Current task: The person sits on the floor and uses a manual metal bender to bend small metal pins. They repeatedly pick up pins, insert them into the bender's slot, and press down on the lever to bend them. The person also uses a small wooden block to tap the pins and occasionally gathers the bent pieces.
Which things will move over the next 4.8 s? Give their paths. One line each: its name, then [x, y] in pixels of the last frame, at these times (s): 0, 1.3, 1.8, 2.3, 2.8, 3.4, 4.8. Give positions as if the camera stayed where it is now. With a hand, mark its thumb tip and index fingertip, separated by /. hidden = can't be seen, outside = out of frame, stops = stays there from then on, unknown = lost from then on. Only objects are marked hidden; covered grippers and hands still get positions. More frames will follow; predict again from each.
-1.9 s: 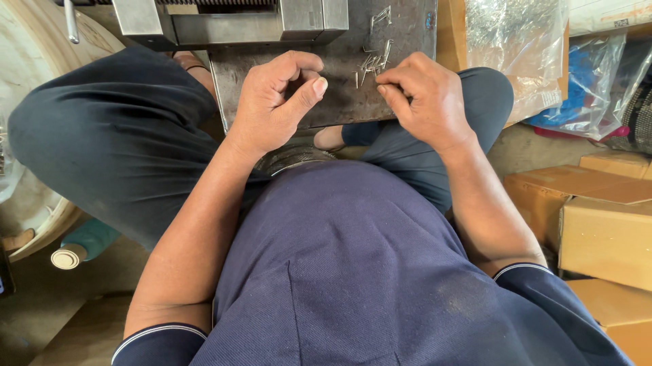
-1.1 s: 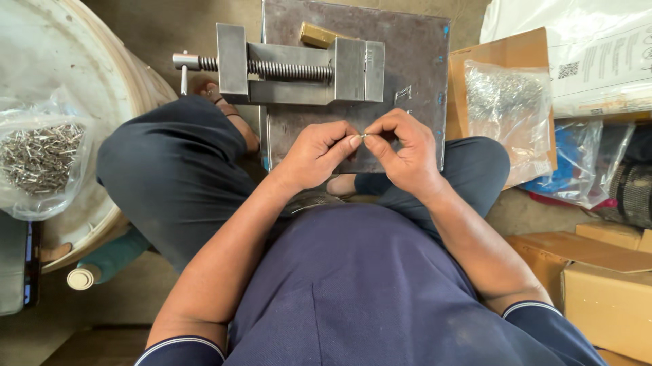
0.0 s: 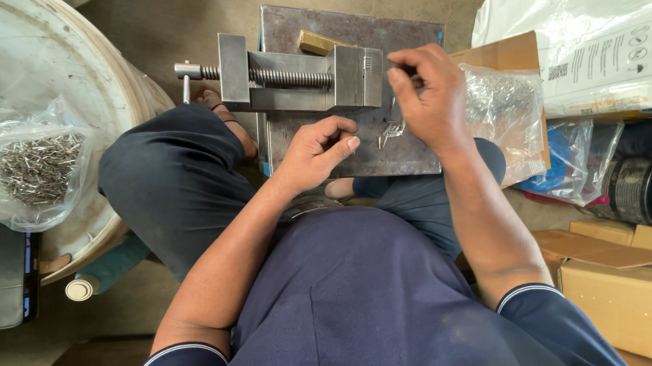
small metal pin: hidden hidden [376, 144] [365, 142] [374, 82] [365, 72] hidden
left hand: [356, 140]/[357, 133] [355, 143]/[353, 134] [359, 146]/[356, 135] [363, 153]/[355, 152] [360, 149]/[360, 134] stops
right hand: [395, 69]/[396, 59] [379, 140]/[379, 131] [379, 137]/[383, 134] [369, 141]/[372, 136] [383, 85]/[388, 81] [375, 71]/[377, 66] [395, 137]/[397, 131]

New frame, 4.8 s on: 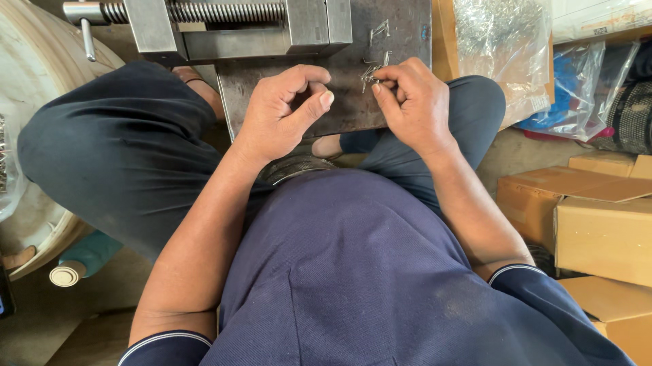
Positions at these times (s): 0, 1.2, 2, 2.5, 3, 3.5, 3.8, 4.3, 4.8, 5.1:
small metal pin: [373, 81] [336, 93] outside hidden hidden hidden hidden hidden hidden hidden
small metal pin: hidden hidden hidden hidden hidden hidden [359, 91] [342, 89] [337, 90] [338, 96]
left hand: [331, 99]/[330, 84] [333, 102]/[331, 104] [336, 104]/[335, 87] [335, 103]/[332, 84] [334, 101]/[330, 85] [334, 100]/[331, 84] [336, 100]/[334, 85] [340, 111]/[339, 98] [336, 105]/[336, 98] [335, 105]/[336, 97]
right hand: [378, 85]/[380, 76] [343, 91]/[346, 86] outside [359, 9]/outside [389, 90]/[390, 84] [364, 90]/[365, 79] [365, 90]/[366, 84] [345, 89]/[347, 81] [348, 90]/[349, 83] [345, 97]/[349, 89]

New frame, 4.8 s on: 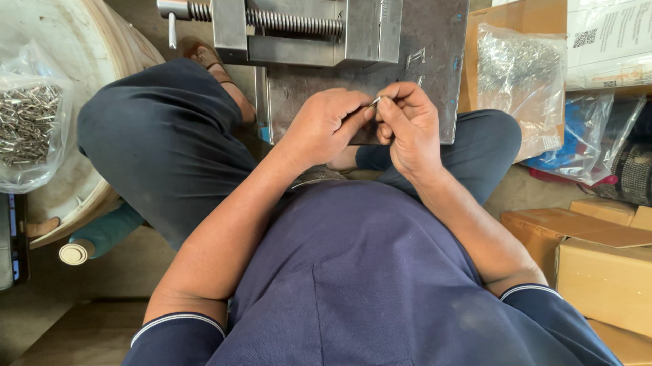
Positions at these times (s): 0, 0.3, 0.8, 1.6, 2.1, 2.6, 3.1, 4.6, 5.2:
metal vise handle: [172, 30] [172, 30] [172, 30] [172, 30] [172, 30] [172, 30] [172, 30] [160, 45] [176, 22]
small metal pin: [375, 101] [376, 106] [379, 85] [387, 15] [389, 8] [390, 9] hidden hidden hidden
left hand: [373, 114]/[373, 108] [372, 114]/[373, 106] [372, 111]/[373, 96] [373, 118]/[371, 101] [374, 120]/[373, 102] [373, 121]/[372, 104] [372, 119]/[369, 102] outside [158, 45]/[153, 16]
right hand: [385, 102]/[386, 96] [383, 107]/[388, 101] [388, 83]/[393, 78] [393, 11]/[401, 9] [395, 6]/[403, 3] [395, 3]/[403, 3] [417, 33]/[417, 26] [420, 108]/[425, 108] [423, 105]/[429, 104]

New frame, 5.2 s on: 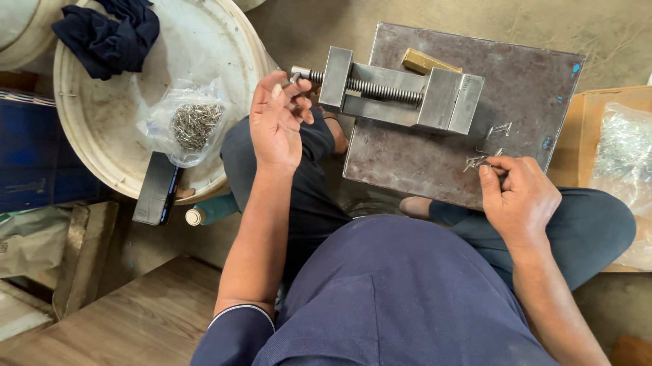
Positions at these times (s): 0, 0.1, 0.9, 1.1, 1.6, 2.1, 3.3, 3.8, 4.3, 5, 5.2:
small metal pin: hidden hidden hidden [476, 168] [443, 168] [438, 145] hidden hidden hidden hidden hidden
small metal pin: hidden hidden hidden hidden hidden hidden hidden hidden [473, 164] [442, 170] [435, 162]
left hand: [280, 91]/[282, 75] [278, 93]/[278, 73] [410, 169]/[409, 161] [411, 166]/[411, 157] [434, 169]/[441, 162] [418, 160]/[426, 165] [416, 160]/[422, 150] [419, 163]/[425, 153] [419, 162]/[425, 152] [436, 176]/[432, 167] [430, 167]/[427, 171]
right hand: [483, 167]/[491, 167] [484, 165]/[490, 166] [480, 171]/[480, 165] [483, 172]/[484, 166] [460, 172]/[456, 173] [442, 147]/[449, 145] [479, 173]/[480, 166] [463, 185]/[466, 180] [477, 166]/[482, 161] [451, 171]/[459, 168] [439, 163]/[447, 160]

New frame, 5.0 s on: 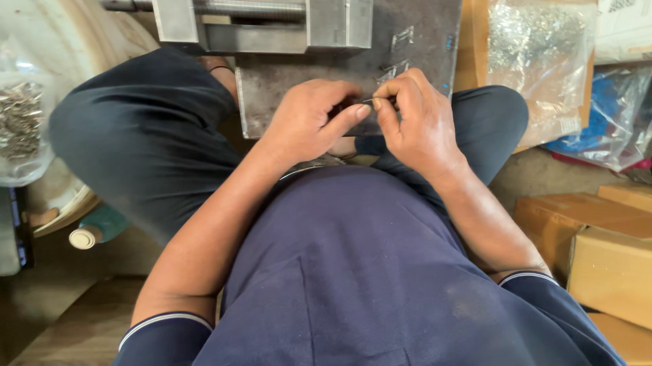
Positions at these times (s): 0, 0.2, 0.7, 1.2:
small metal pin: [368, 102] [359, 93] [379, 25] outside
left hand: [364, 110]/[356, 100] [354, 101]/[351, 106] [347, 94]/[353, 82] [350, 100]/[352, 90]
right hand: [378, 100]/[386, 94] [363, 94]/[372, 88] [381, 30]/[386, 23] outside

